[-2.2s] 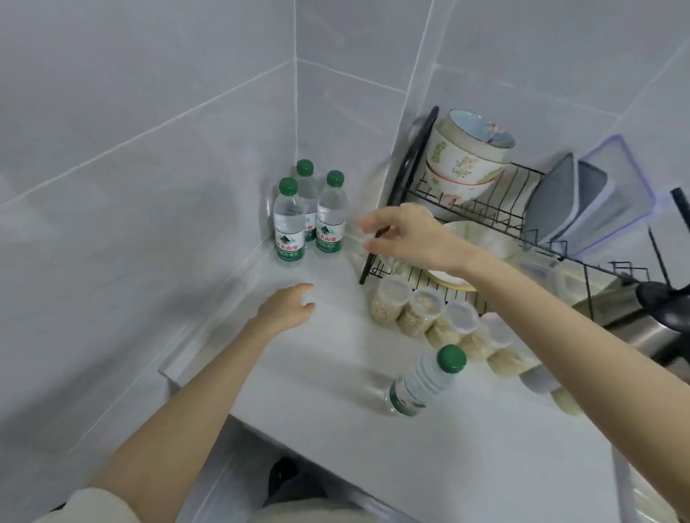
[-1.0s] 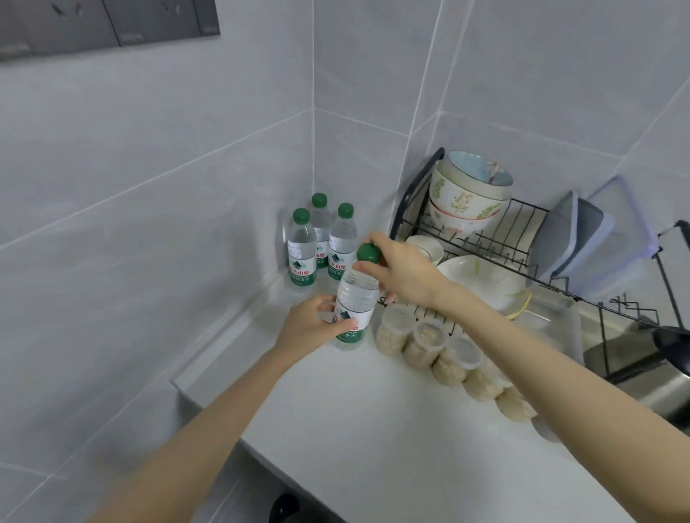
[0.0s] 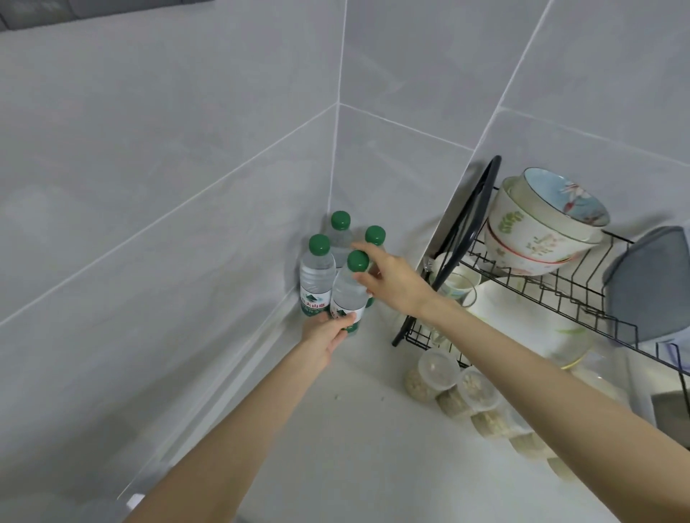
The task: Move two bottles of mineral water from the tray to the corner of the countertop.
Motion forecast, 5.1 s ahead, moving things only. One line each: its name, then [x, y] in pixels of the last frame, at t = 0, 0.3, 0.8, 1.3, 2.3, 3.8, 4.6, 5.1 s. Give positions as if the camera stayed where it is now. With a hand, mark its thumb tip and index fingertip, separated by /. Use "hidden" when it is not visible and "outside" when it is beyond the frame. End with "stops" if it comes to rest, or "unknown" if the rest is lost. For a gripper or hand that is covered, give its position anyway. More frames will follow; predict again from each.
green-capped water bottle: [349, 293] [353, 298] [392, 379] [392, 379] hidden hidden hidden hidden
left hand: [357, 320]/[350, 308] [342, 318]/[343, 304] [398, 335]/[390, 308] [675, 514]/[634, 427] unknown
right hand: [356, 275]/[351, 245] [380, 288]/[379, 247] [498, 368]/[488, 319] outside unknown

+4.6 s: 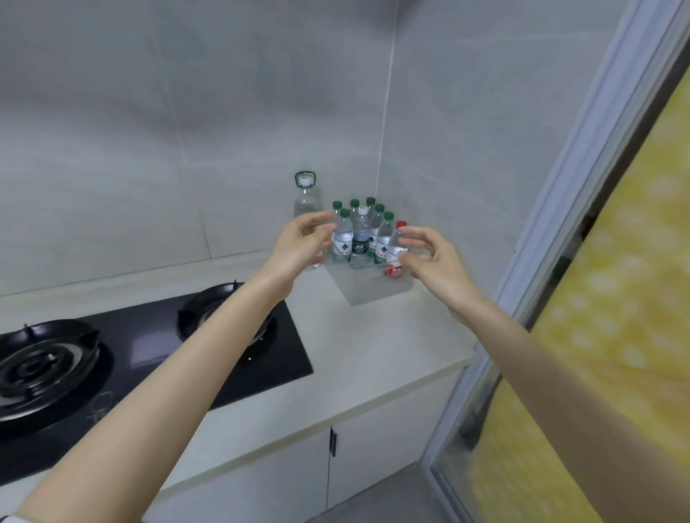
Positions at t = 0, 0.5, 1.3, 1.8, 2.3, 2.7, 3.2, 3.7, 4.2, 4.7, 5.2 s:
red-capped water bottle: [397, 252] [397, 252] [396, 246] [390, 246] [366, 203] [352, 205] [342, 214] [347, 219] [327, 205] [282, 220] [198, 324]
green-capped water bottle: [384, 238] [384, 238] [384, 238] [384, 238] [384, 238] [384, 238] [387, 235] [386, 236] [367, 196] [328, 212] [260, 291]
left hand: [336, 224]/[334, 215] [352, 225]/[352, 221] [363, 266]/[357, 260] [367, 263]/[355, 251] [378, 219]/[357, 195] [366, 213]/[344, 193] [358, 217]/[342, 194] [365, 221]/[347, 201] [344, 209]/[323, 187] [310, 219]/[277, 198] [258, 296]/[191, 291]
right hand: [399, 252]/[398, 230] [402, 225]/[403, 213] [397, 233]/[395, 224] [385, 228]/[386, 220] [367, 175]/[370, 163] [359, 167]/[358, 158] [381, 222]/[383, 210] [381, 223]/[383, 217] [359, 176]/[360, 166] [310, 184]/[304, 168] [231, 257]/[213, 239]

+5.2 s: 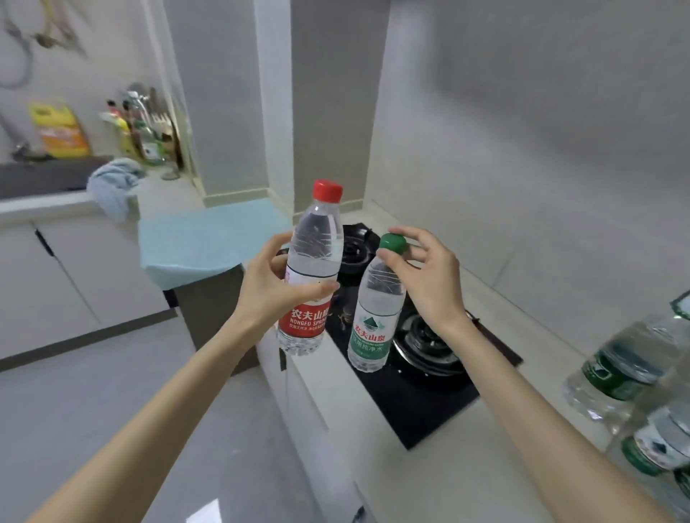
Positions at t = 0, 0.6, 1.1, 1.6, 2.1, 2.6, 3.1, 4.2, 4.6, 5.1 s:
red-capped water bottle: [312, 269] outside outside outside outside outside outside outside outside outside
green-capped water bottle: [378, 304] [41, 251] outside outside outside outside outside outside outside outside
left hand: [342, 292]/[309, 238] outside outside outside outside outside outside outside outside outside
right hand: [379, 253]/[387, 231] [25, 198]/[29, 172] outside outside outside outside outside outside outside outside

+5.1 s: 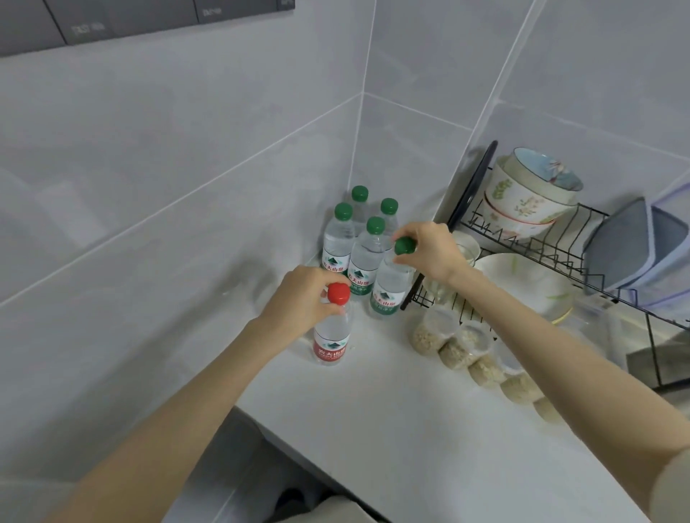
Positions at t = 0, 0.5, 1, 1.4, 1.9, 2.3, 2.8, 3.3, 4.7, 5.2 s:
red-capped water bottle: [333, 325] [333, 325] [333, 325] [356, 307] [400, 272] [403, 274] [405, 278] [405, 278] hidden hidden
green-capped water bottle: [394, 278] [404, 256] [412, 247] [412, 247] [412, 247] [412, 247] [412, 247] [412, 247] hidden hidden
left hand: [345, 310]/[351, 286] [345, 307]/[349, 289] [347, 306]/[351, 280] [365, 284]/[375, 262] [409, 254]/[416, 233] [413, 255]/[421, 235] [404, 211]/[412, 185] [409, 213]/[426, 180] unknown
right hand: [397, 260]/[394, 241] [426, 225]/[404, 222] [433, 205]/[420, 188] [469, 200]/[466, 183] [472, 198]/[465, 176] [468, 200]/[464, 177] [472, 206]/[465, 177] [498, 241]/[488, 205] unknown

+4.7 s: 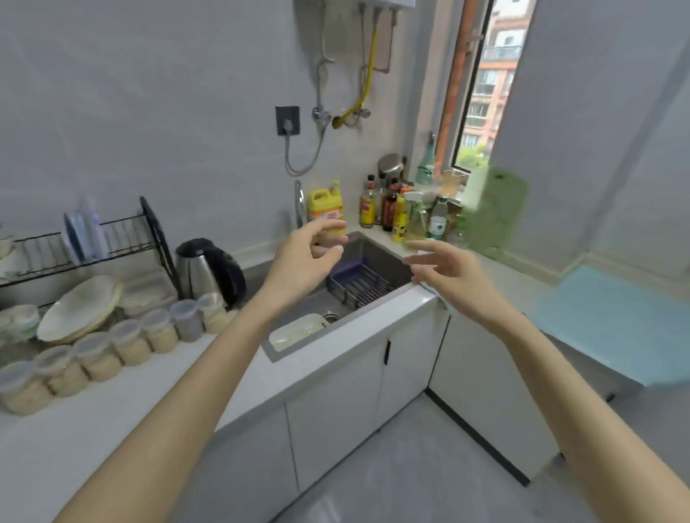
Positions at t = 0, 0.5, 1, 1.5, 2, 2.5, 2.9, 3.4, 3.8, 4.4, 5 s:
left hand: [338, 246]/[347, 223] outside outside outside outside outside outside outside outside outside outside
right hand: [414, 267]/[405, 244] outside outside outside outside unknown

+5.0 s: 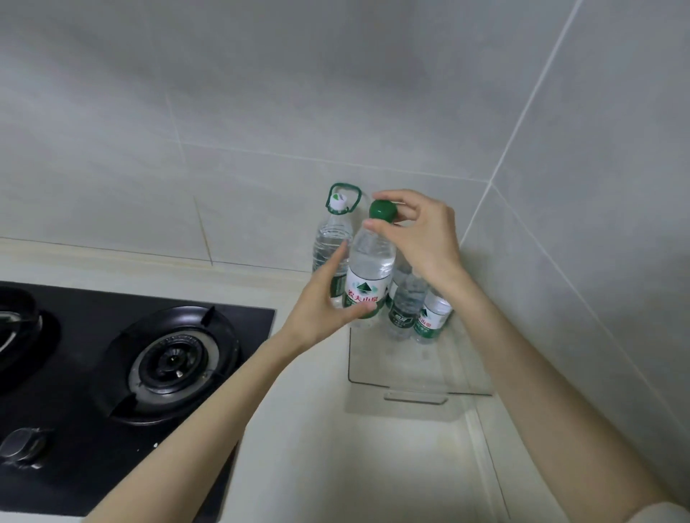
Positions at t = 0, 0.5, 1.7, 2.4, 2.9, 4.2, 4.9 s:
green-capped water bottle: [370, 264] [319, 295] [297, 311] [294, 310] [281, 311] outside hidden
white-capped water bottle: [406, 302] [406, 302] [378, 321] [377, 320] [392, 289] outside hidden
left hand: [378, 303]/[349, 240] [343, 304]/[326, 256] [321, 320]/[307, 280] [317, 314]/[303, 278] [305, 317]/[292, 275] outside unknown
right hand: [364, 224]/[373, 196] [344, 222]/[340, 205] [376, 300]/[377, 282] [364, 335]/[387, 303] [372, 292]/[407, 267] outside unknown

